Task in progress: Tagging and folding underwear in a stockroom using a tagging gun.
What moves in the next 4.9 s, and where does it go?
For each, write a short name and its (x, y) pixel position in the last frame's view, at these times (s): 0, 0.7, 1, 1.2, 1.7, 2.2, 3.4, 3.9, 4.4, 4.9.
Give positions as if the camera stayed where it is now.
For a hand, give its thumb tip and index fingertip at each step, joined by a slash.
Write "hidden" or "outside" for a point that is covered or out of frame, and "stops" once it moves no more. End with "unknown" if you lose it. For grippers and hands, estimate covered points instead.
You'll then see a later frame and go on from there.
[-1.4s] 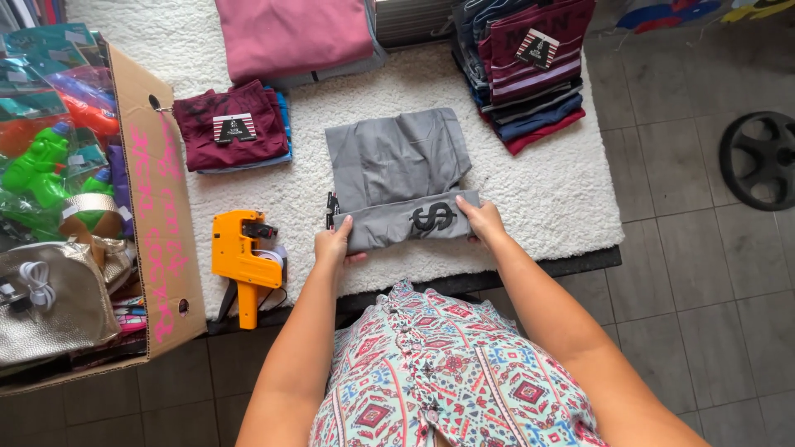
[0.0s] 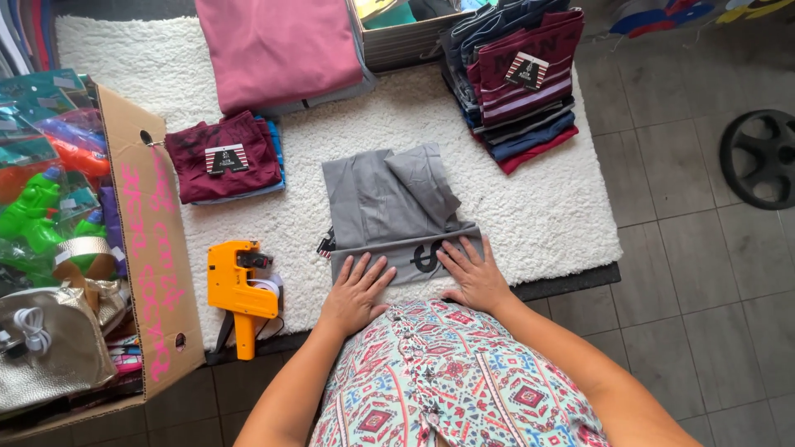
gray boxer briefs with dollar sign: (397, 214) (404, 214) (407, 216) (406, 214) (405, 220) (404, 217) (407, 236) (406, 236) (403, 228) (398, 216)
left hand: (389, 308)/(395, 270) (400, 221)/(394, 185) (400, 214)/(391, 175) (396, 210)/(384, 170) (348, 194)/(335, 167) (341, 181)/(334, 177) (390, 208)/(387, 184) (372, 204)/(349, 204) (368, 203)/(345, 199) (388, 206)/(377, 177)
right hand: (438, 298)/(435, 253) (409, 165)/(425, 164) (456, 153)/(465, 152) (453, 151)/(466, 151) (456, 172)/(466, 161) (455, 169)/(458, 157) (418, 199)/(409, 189) (441, 205)/(448, 197) (441, 177)/(448, 172) (425, 172)/(433, 140)

